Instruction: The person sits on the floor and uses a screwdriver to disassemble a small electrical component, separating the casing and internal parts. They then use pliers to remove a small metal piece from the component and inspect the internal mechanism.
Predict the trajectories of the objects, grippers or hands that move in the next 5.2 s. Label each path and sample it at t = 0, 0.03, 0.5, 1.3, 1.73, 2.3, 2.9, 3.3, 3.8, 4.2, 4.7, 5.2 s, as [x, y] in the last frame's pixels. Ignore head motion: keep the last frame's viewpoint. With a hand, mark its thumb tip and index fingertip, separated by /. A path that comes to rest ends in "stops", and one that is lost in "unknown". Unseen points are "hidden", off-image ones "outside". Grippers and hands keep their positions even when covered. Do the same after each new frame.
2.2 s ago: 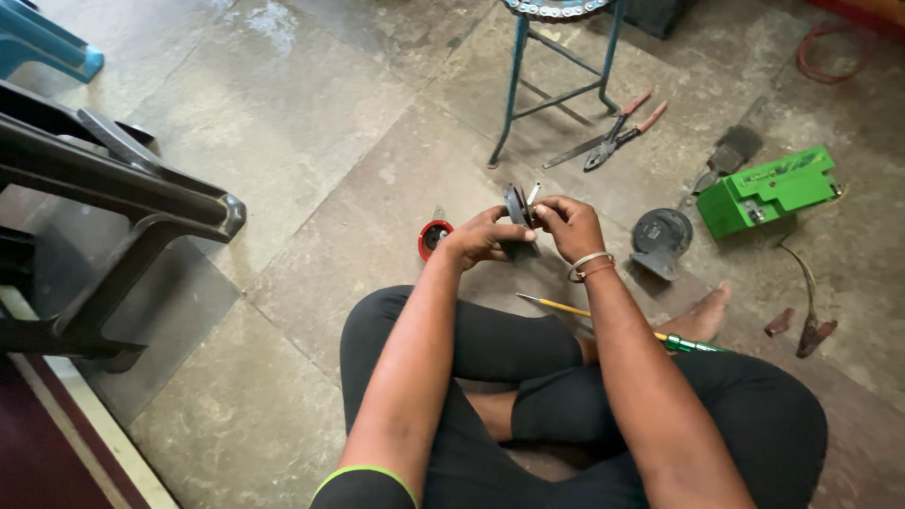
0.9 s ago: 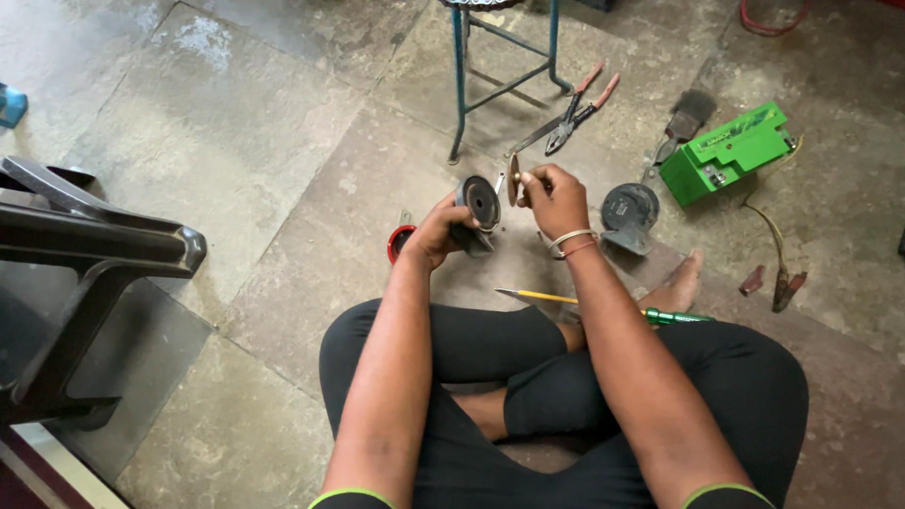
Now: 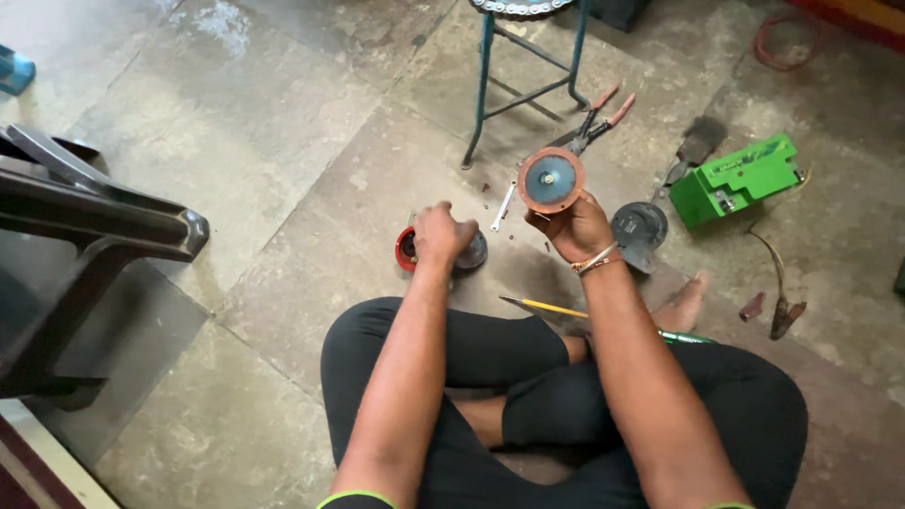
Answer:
round metal diaphragm with orange-brown rim: [550, 180] [549, 179] [534, 188] [526, 191] [536, 180] [503, 166] [518, 167] [514, 163] [522, 160] [523, 169] [536, 174] [555, 187]
small folded piece of reddish-brown sandpaper: [752, 307] [752, 307] [752, 307] [752, 307] [752, 307] [752, 307] [752, 307] [760, 317] [762, 331] [728, 267] hidden hidden
left hand: [468, 222]/[448, 205] [471, 217]/[454, 200] [516, 190]/[513, 179] [499, 184]/[496, 178] [518, 195]/[520, 177] [498, 179]/[509, 167] [520, 177]/[519, 150] [511, 177]/[513, 150] [514, 170]/[511, 145] [520, 181]/[510, 127] [533, 185]/[523, 136] [554, 198]/[543, 161]
right hand: [559, 187]/[545, 175] [559, 187]/[544, 176] [546, 195]/[533, 175] [546, 198]/[529, 178] [540, 195]/[532, 179] [515, 190]/[503, 192] [729, 250]/[725, 239] [736, 345]/[746, 320] [749, 333]/[771, 326] [737, 260]/[733, 251] [572, 204]/[565, 196] [579, 202]/[581, 201]

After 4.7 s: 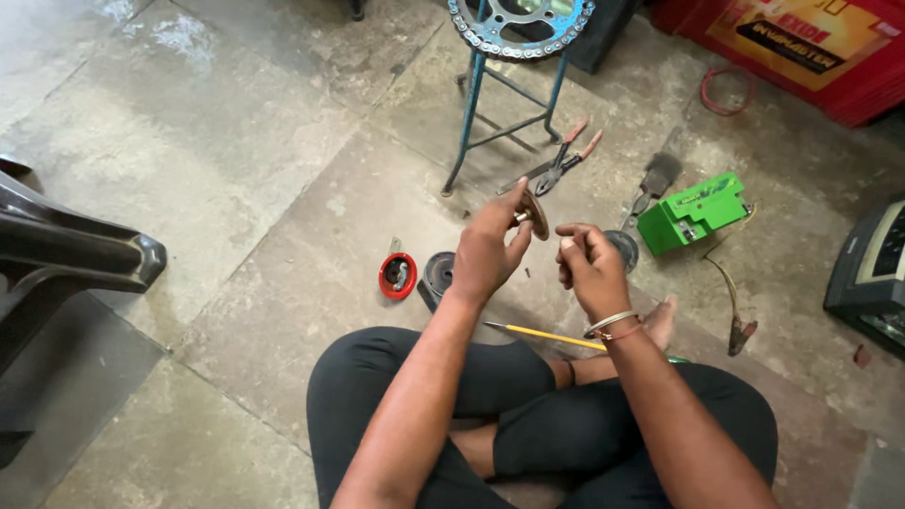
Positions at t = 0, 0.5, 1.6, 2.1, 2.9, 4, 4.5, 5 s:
round metal diaphragm with orange-brown rim: [533, 213] [552, 226] [554, 229] [526, 211] [545, 227] [547, 237] [552, 242] [556, 250]
small folded piece of reddish-brown sandpaper: hidden hidden hidden hidden [624, 223] [615, 226] [632, 228] [572, 236]
left hand: [529, 223]/[522, 178] [550, 236]/[541, 201] [557, 240]/[534, 214] [516, 212]/[523, 203] [546, 225]/[547, 201] [545, 240]/[552, 221] [549, 247]/[559, 227] [561, 249]/[570, 238]
right hand: [563, 241]/[556, 233] [570, 239]/[571, 238] [583, 240]/[584, 237] [597, 236]/[584, 238] [625, 238]/[615, 216] [634, 236]/[622, 228] [625, 232]/[619, 217] [581, 249]/[570, 232]

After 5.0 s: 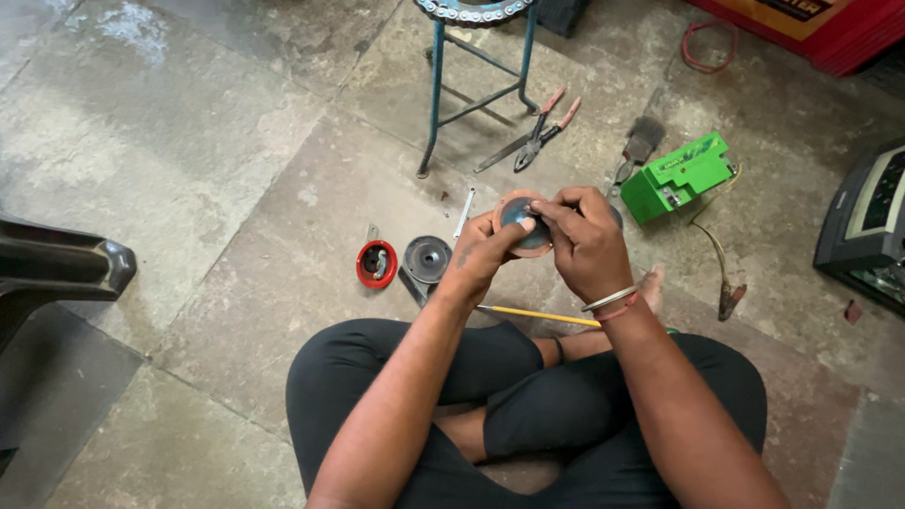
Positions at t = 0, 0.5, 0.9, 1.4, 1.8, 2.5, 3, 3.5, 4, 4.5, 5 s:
round metal diaphragm with orange-brown rim: [525, 223] [519, 227] [519, 231] [515, 239] [520, 247] [529, 254] [526, 228] [508, 210] [506, 212] [490, 212] [498, 211]
small folded piece of reddish-brown sandpaper: [534, 209] [531, 210] [534, 218] [529, 224] [534, 233] [531, 235] [537, 214] [530, 217] [527, 214] [508, 223] [514, 207]
left hand: [529, 222]/[539, 210] [524, 229]/[535, 208] [522, 234]/[532, 221] [519, 246]/[536, 219] [521, 253]/[534, 230] [532, 262]/[546, 236] [530, 238]/[536, 206] [517, 213]/[523, 192] [510, 217]/[513, 194] stops
right hand: [547, 222]/[534, 205] [547, 226]/[534, 208] [555, 226]/[539, 212] [554, 233]/[534, 220] [558, 237]/[536, 224] [550, 240]/[534, 226] [552, 224]/[544, 206] [546, 235]/[531, 209] [544, 222]/[533, 202] [528, 242]/[511, 216] [535, 227]/[517, 200]

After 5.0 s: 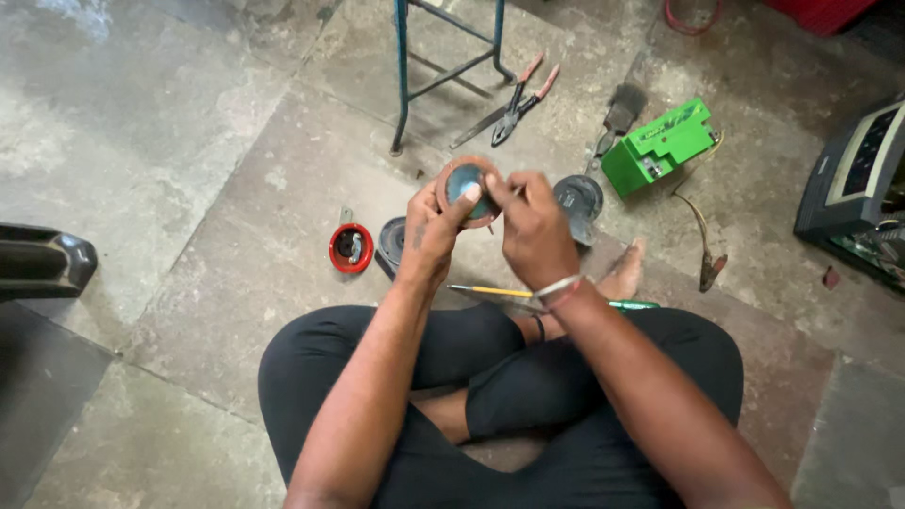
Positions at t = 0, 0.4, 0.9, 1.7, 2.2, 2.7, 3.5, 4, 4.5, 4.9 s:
round metal diaphragm with orange-brown rim: [470, 191] [462, 189] [460, 190] [462, 181] [464, 189] [464, 186] [463, 183] [461, 181] [467, 185] [452, 177]
small folded piece of reddish-brown sandpaper: [486, 185] [485, 200] [494, 182] [484, 186] [483, 174] [478, 180] [482, 187] [483, 184] [486, 191] [528, 166]
left hand: [477, 192]/[484, 170] [466, 186]/[471, 165] [467, 188]/[474, 169] [471, 183]/[475, 162] [471, 188]/[474, 166] [468, 183]/[473, 162] [467, 177]/[469, 150] [464, 181]/[466, 156] [476, 184]/[481, 162] [453, 175]/[451, 154]
right hand: [509, 206]/[489, 178] [507, 220]/[485, 194] [512, 201]/[506, 178] [503, 219]/[485, 176] [511, 218]/[487, 170] [510, 226]/[480, 171] [515, 230]/[484, 174] [518, 227]/[487, 171] [503, 231]/[490, 178] [537, 188]/[537, 162]

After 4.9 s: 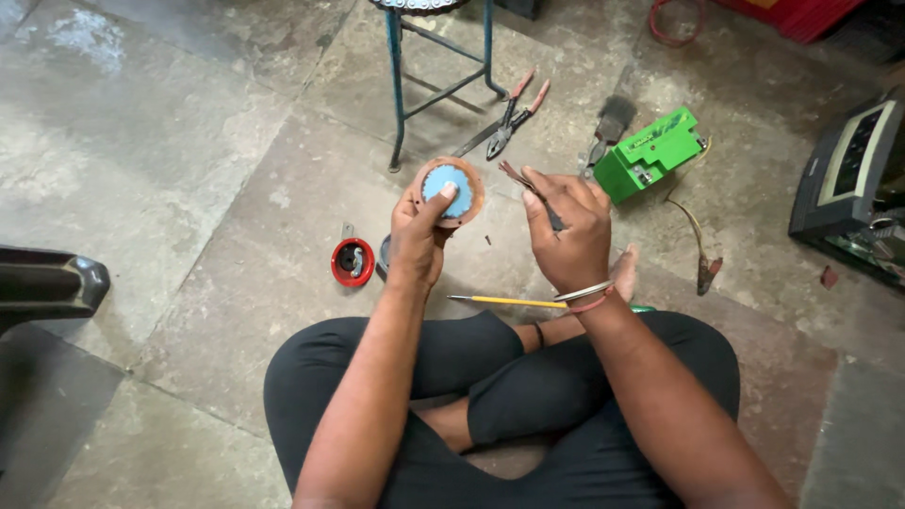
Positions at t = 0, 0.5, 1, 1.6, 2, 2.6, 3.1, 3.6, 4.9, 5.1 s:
round metal diaphragm with orange-brown rim: [448, 191] [460, 196] [460, 200] [460, 203] [454, 193] [466, 199] [476, 200] [486, 210] [489, 222] [490, 225]
small folded piece of reddish-brown sandpaper: [519, 178] [480, 206] [478, 197] [476, 194] [474, 204] [489, 187] [499, 202] [506, 201] [503, 196] [496, 191]
left hand: [448, 188]/[447, 169] [466, 197]/[468, 191] [467, 195]/[471, 191] [469, 208]/[471, 191] [453, 191]/[451, 168] [469, 199]/[471, 181] [481, 206]/[490, 194] [493, 213]/[500, 202] [495, 226]/[502, 203] [497, 227]/[503, 204]
right hand: [528, 198]/[527, 174] [489, 225]/[482, 192] [481, 232]/[479, 186] [491, 226]/[482, 185] [475, 230]/[481, 200] [502, 204]/[495, 181] [510, 200]/[504, 189] [510, 195]/[503, 186] [510, 198]/[509, 204] [506, 193]/[516, 211]

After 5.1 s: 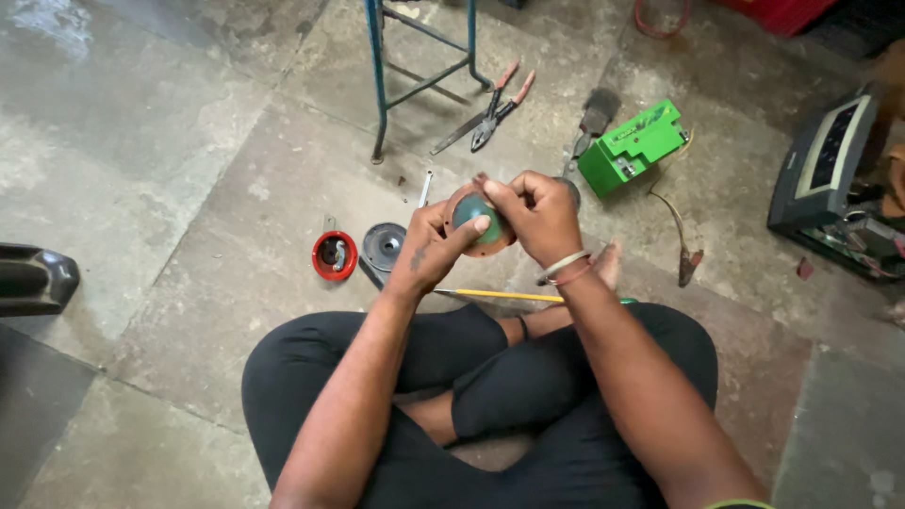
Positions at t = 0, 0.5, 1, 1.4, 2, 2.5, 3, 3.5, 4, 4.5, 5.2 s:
round metal diaphragm with orange-brown rim: [478, 221] [473, 208] [462, 199] [475, 208] [482, 216] [476, 218] [480, 216] [486, 219] [483, 216] [465, 198] [480, 217]
small folded piece of reddish-brown sandpaper: [484, 185] [493, 194] [504, 195] [496, 192] [499, 188] [498, 203] [495, 198] [493, 192] [499, 189] [514, 191] [489, 190]
left hand: [485, 223]/[490, 199] [473, 210]/[482, 187] [463, 197]/[474, 181] [491, 210]/[494, 186] [491, 221]/[491, 188] [487, 227]/[485, 200] [494, 226]/[486, 188] [498, 229]/[493, 207] [497, 222]/[495, 198] [477, 204]/[472, 179] [492, 218]/[492, 190]
right hand: [494, 187]/[504, 205] [503, 190]/[493, 193] [515, 194]/[506, 190] [496, 192]/[492, 182] [504, 189]/[505, 201] [503, 201]/[499, 204] [503, 196]/[508, 208] [505, 197]/[508, 207] [505, 190]/[505, 206] [523, 186]/[516, 186] [496, 193]/[499, 199]

